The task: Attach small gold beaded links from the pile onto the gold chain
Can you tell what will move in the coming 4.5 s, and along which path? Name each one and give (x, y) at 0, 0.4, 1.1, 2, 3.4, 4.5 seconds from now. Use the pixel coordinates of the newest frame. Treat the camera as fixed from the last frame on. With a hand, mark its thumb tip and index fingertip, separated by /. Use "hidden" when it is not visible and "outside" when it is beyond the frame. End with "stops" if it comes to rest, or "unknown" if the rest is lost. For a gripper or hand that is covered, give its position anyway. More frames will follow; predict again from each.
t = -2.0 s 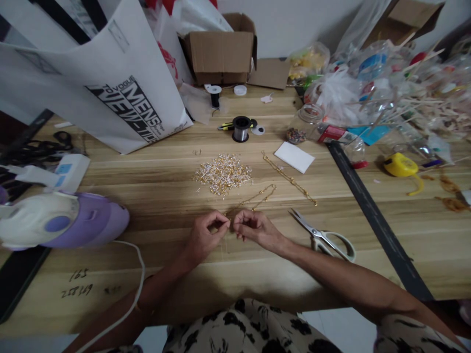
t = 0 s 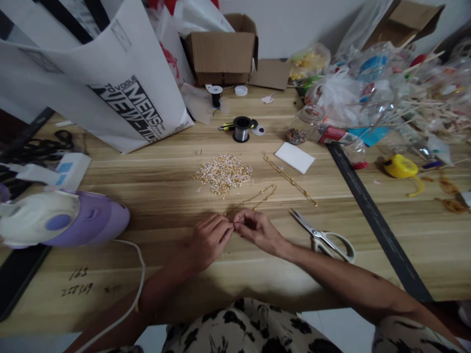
left hand: (231, 229)/(233, 234) (231, 229)/(234, 233) (231, 225)/(231, 229) (223, 231)/(223, 236) (208, 225)/(211, 226) (211, 221)/(211, 225)
right hand: (233, 225)/(238, 230) (235, 225)/(238, 229) (235, 224)/(237, 229) (231, 236)/(230, 231) (232, 233)/(233, 238) (233, 232)/(234, 238)

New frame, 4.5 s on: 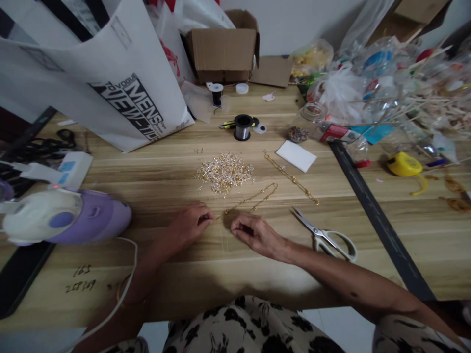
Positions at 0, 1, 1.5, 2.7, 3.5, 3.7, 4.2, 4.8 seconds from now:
left hand: (211, 219)/(212, 224) (228, 220)/(225, 220) (229, 215)/(227, 228) (225, 213)/(223, 220) (228, 216)/(225, 217) (229, 217)/(226, 217) (231, 217)/(232, 217) (231, 217)/(231, 218)
right hand: (234, 230)/(235, 236) (232, 230)/(233, 234) (232, 222)/(235, 226) (233, 232)/(231, 235) (233, 221)/(237, 225) (234, 219)/(238, 223) (236, 215)/(239, 219) (235, 221)/(239, 224)

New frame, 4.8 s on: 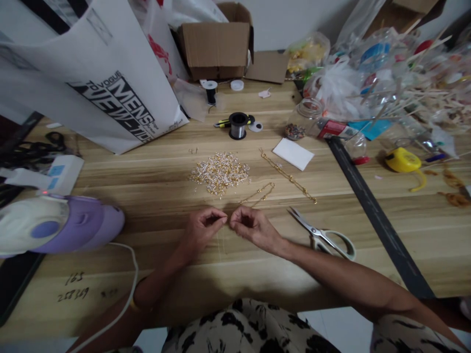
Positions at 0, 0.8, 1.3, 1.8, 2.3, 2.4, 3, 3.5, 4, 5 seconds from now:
gold beaded chain: (257, 192) (256, 192) (256, 192) (256, 192) (257, 192) (257, 192) (256, 193) (257, 193) (257, 194) (233, 222)
right hand: (230, 225)/(234, 227) (230, 225)/(234, 227) (230, 225)/(234, 227) (230, 225)/(234, 226) (230, 225)/(234, 227) (230, 224)/(233, 226) (231, 222)/(234, 226) (227, 226)/(232, 223) (227, 225)/(229, 226) (254, 207)/(248, 207)

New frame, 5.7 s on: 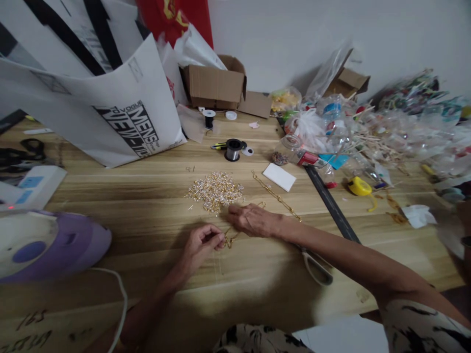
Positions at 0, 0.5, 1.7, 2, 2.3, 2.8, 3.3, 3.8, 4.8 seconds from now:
gold beaded chain: (233, 237) (233, 236) (246, 224) (247, 223) (232, 231) (262, 207) stops
small gold beaded link: hidden hidden (242, 203) (248, 202) (240, 211) (233, 220) (235, 221) (235, 222) (238, 225)
left hand: (226, 235)/(222, 242) (224, 230)/(221, 236) (237, 227)/(235, 229) (233, 227)/(231, 229) (231, 225)/(230, 227) (231, 224)/(229, 226) (235, 225)/(232, 229) stops
right hand: (236, 223)/(232, 223) (238, 223)/(238, 225) (247, 210)/(245, 213) (253, 206)/(252, 211) (246, 218)/(242, 218) (234, 223)/(230, 226) (236, 222)/(232, 217) (238, 223)/(235, 227) (243, 226)/(240, 228)

